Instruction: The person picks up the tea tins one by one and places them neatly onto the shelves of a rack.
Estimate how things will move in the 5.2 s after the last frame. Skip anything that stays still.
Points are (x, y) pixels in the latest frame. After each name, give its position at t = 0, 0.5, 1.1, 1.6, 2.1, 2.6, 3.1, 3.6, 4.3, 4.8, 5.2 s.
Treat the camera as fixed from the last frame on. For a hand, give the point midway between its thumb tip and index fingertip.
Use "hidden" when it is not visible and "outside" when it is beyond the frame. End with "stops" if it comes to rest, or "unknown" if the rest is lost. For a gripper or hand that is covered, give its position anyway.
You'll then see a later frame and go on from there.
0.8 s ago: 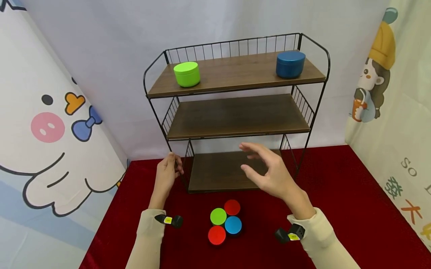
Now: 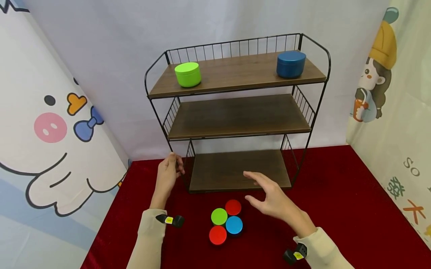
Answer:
red round tea tin: (233, 208) (233, 208) (233, 208) (233, 208) (233, 208) (233, 209) (235, 208) (238, 206) (242, 198) (242, 189) (244, 177)
right hand: (240, 182) (241, 187) (234, 190) (232, 198) (230, 202) (230, 203) (231, 203) (235, 202) (238, 194) (238, 186) (240, 175)

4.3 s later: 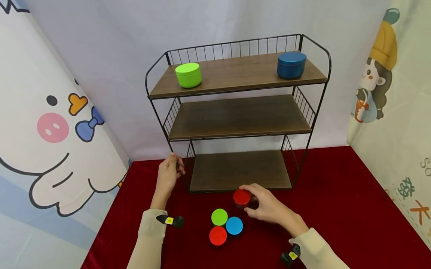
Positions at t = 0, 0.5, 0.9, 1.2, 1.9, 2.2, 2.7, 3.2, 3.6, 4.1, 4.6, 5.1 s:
red round tea tin: (242, 199) (242, 189) (244, 177) (247, 169) (261, 150) (267, 143) (275, 127) (282, 116) (284, 112) (283, 116) stops
right hand: (238, 195) (238, 186) (240, 175) (243, 168) (256, 151) (262, 144) (269, 129) (276, 118) (278, 113) (277, 117) stops

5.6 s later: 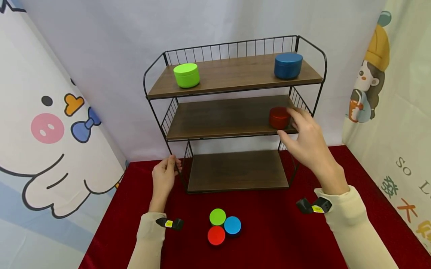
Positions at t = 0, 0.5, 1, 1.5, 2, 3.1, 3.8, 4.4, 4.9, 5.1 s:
right hand: (276, 122) (277, 129) (260, 155) (246, 184) (243, 201) (231, 217) (231, 215) (230, 218) stops

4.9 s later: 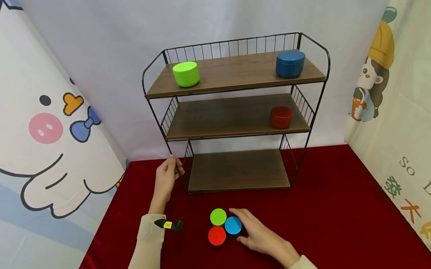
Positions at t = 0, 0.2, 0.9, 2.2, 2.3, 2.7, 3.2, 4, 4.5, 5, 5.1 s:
blue round tea tin: (233, 226) (233, 226) (233, 226) (233, 208) (232, 206) (230, 199) (224, 184) (214, 154) (205, 138) (202, 126) (201, 125)
right hand: (229, 218) (229, 219) (229, 222) (229, 203) (228, 202) (226, 195) (221, 181) (212, 154) (203, 139) (200, 127) (199, 126)

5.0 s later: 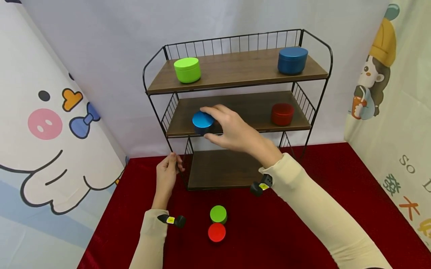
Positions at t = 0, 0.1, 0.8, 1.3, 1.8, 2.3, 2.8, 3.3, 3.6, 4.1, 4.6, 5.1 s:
blue round tea tin: (203, 123) (202, 121) (196, 116) stops
right hand: (201, 124) (200, 122) (195, 118) (195, 117) (194, 117) (194, 117) (199, 119) (207, 119) (211, 123) (221, 140) (226, 166) (228, 182)

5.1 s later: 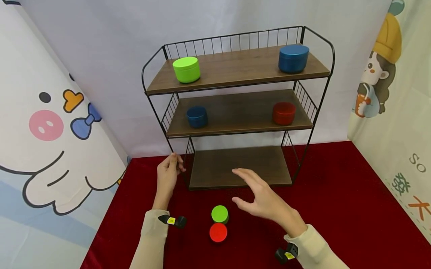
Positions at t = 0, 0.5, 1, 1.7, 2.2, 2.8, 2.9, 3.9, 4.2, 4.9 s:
right hand: (229, 182) (231, 192) (232, 196) (231, 204) (222, 204) (220, 205) (219, 205) (217, 208) stops

